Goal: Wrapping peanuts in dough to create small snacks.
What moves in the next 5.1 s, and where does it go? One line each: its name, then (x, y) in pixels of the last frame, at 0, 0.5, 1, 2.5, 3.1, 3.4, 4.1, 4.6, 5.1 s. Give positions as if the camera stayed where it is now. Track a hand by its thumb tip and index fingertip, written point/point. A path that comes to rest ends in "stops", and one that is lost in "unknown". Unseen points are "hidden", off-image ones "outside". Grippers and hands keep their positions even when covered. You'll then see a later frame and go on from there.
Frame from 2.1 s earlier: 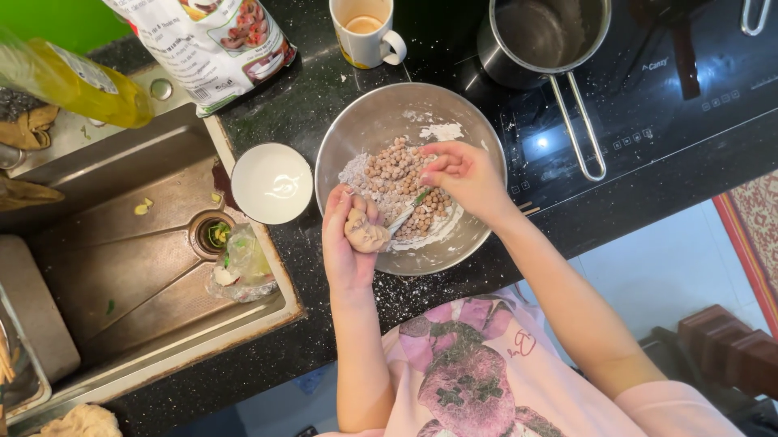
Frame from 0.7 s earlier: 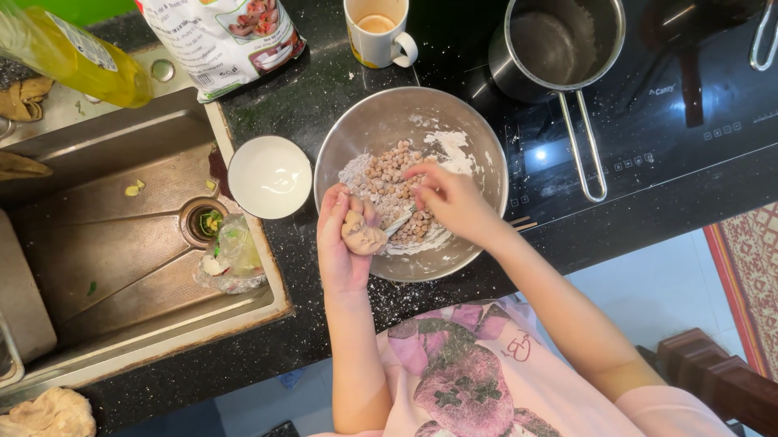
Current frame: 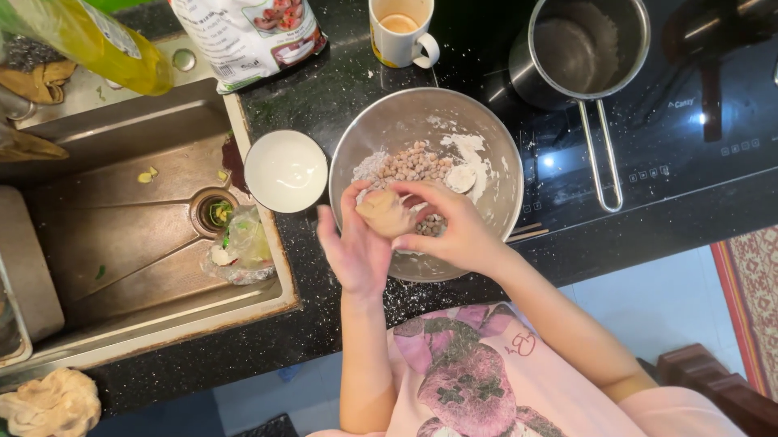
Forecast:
smooth beige piece of dough: (385, 212) (419, 209) (409, 223) (445, 252) (436, 218) (446, 218) (413, 217) (446, 251) (447, 266)
left hand: (321, 207)/(365, 182) (419, 218)/(404, 192) (357, 214)/(348, 204) (441, 263)/(447, 246) (410, 232)/(405, 213) (413, 255)/(411, 241) (375, 245)/(408, 207) (437, 270)/(441, 240) (439, 271)/(446, 252)
right hand: (397, 245)/(392, 186) (445, 221)/(439, 192) (459, 234)/(452, 214) (462, 280)/(427, 229) (475, 205)/(462, 190) (477, 180)/(469, 176) (430, 280)/(425, 272) (483, 250)/(456, 208) (468, 280)/(454, 241)

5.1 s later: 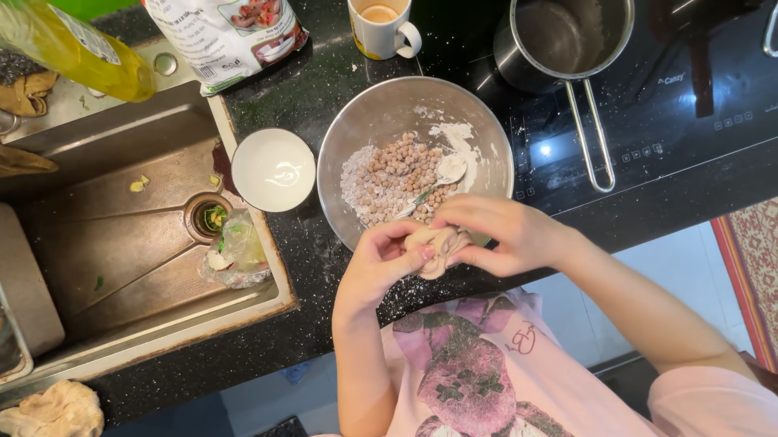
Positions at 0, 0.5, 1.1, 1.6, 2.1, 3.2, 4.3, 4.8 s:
smooth beige piece of dough: (436, 248) (441, 245) (465, 232) (438, 194) (412, 227) (436, 223) (406, 226) (439, 228)
left hand: (428, 254)/(435, 235) (418, 269)/(412, 241) (446, 292)/(457, 265) (455, 242)/(448, 212) (396, 244)/(362, 202) (404, 256)/(360, 208) (420, 236)/(386, 203) (442, 248)/(369, 219)
right hand: (457, 260)/(441, 222) (475, 235)/(468, 215) (466, 181)/(464, 171) (440, 218)/(444, 197) (444, 266)/(455, 206) (460, 233)/(452, 173) (485, 260)/(485, 193) (430, 265)/(433, 168)

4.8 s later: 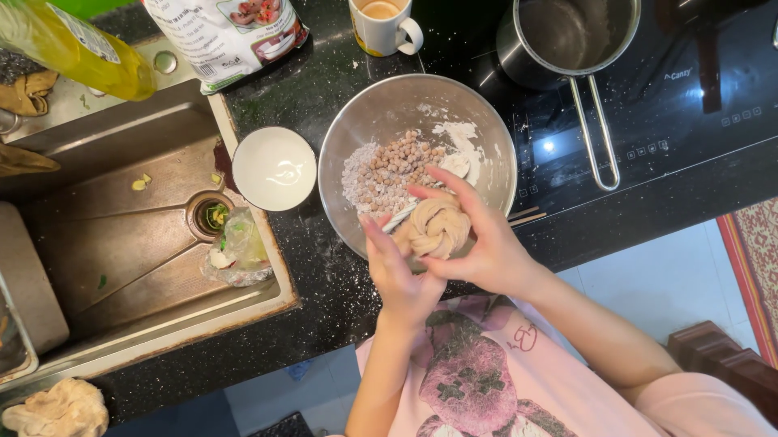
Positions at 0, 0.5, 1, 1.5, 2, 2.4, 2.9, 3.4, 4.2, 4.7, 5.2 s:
smooth beige piece of dough: (436, 227) (431, 247) (397, 242) (409, 252) (378, 241) (354, 219) (353, 194) (347, 190) (363, 187) (364, 195) (349, 198)
left hand: (440, 247)/(366, 218) (482, 276)/(395, 174) (433, 231)/(392, 203) (431, 247)/(410, 232) (405, 234)/(385, 225) (384, 204)/(361, 203) (369, 184)/(350, 174) (361, 185)/(339, 171) (378, 180)/(358, 171) (382, 187)/(360, 178) (370, 189)/(348, 182)
right hand: (428, 264)/(431, 167) (433, 274)/(440, 181) (456, 260)/(435, 192) (437, 253)/(431, 235) (535, 180)/(516, 184) (458, 153)/(455, 135) (434, 147)/(429, 141) (422, 149)/(422, 153) (431, 181)/(430, 176) (438, 174)/(439, 181) (401, 168)/(404, 169)

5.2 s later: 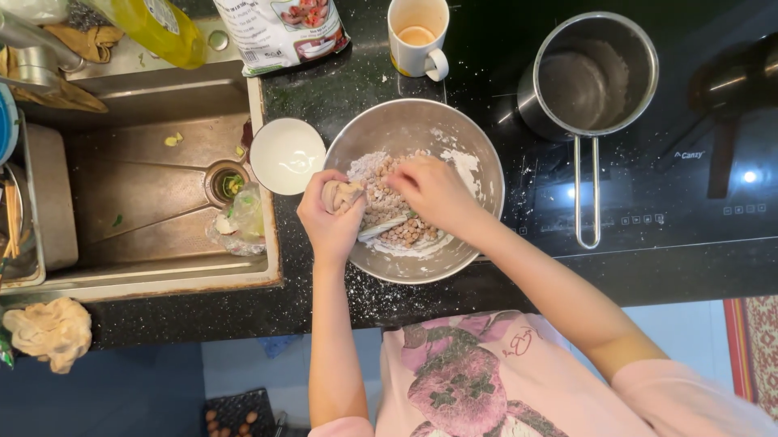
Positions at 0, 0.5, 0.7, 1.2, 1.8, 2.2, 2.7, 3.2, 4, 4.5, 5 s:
smooth beige piece of dough: (340, 195) (374, 199) (388, 196) (356, 190) (351, 189) (353, 192) (356, 193) (378, 200) (370, 206) (341, 203) (327, 204)
left hand: (361, 192)/(343, 181) (390, 200)/(375, 183) (401, 200)/(386, 181) (372, 187)/(356, 173) (368, 188)/(352, 176) (370, 189)/(353, 176) (372, 193)/(356, 176) (398, 201)/(382, 185) (400, 212)/(380, 193) (370, 198)/(351, 188) (355, 197)/(334, 189)
right hand: (392, 181)/(395, 183) (392, 198)/(394, 188) (414, 181)/(417, 184) (426, 160)/(417, 158) (422, 179)/(424, 177) (408, 187)/(421, 185) (403, 183)/(402, 194) (399, 198)/(398, 190) (423, 188)/(413, 174) (440, 172)/(435, 166) (434, 178)/(432, 183)

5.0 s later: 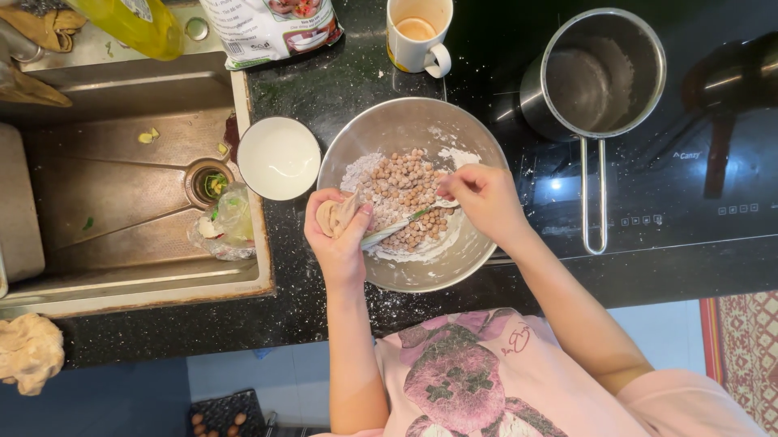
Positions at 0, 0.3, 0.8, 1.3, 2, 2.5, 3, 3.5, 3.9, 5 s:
smooth beige piece of dough: (337, 215) (340, 215) (345, 211) (350, 208) (375, 210) (374, 209) (369, 207) (369, 207) (371, 205) (396, 210)
left hand: (367, 207)/(344, 199) (371, 206)/(350, 199) (374, 203)/(353, 194) (380, 202)/(358, 193) (406, 214)/(387, 198) (404, 214)/(384, 197) (399, 212)/(380, 196) (401, 211)/(380, 194) (401, 211)/(380, 193) (420, 219)/(405, 200)
right hand: (444, 183)/(442, 188) (430, 190)/(428, 187) (421, 194)/(429, 184) (418, 199)/(419, 138) (470, 157)/(467, 180) (442, 177)/(435, 181) (438, 176)/(438, 185) (433, 188)/(439, 179) (429, 189)/(432, 189) (421, 218)/(410, 191)

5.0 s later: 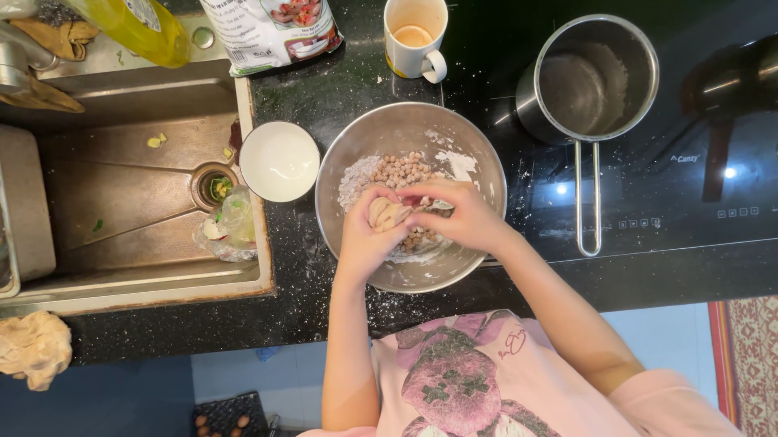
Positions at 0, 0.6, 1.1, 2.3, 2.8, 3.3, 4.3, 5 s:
smooth beige piece of dough: (388, 214) (390, 211) (371, 214) (341, 210) (339, 211) (337, 209) (373, 205) (378, 203)
left hand: (411, 223)/(397, 205) (410, 221)/(397, 202) (396, 219)/(381, 204) (368, 213)/(350, 197) (365, 214)/(346, 199) (363, 212)/(344, 197) (398, 213)/(382, 194) (405, 211)/(389, 192)
right hand: (413, 222)/(401, 195) (440, 180)/(437, 174) (454, 164)/(451, 196) (430, 184)/(434, 180) (428, 186)/(429, 177) (415, 193)/(415, 194) (395, 198)/(394, 192) (410, 187)/(400, 164)

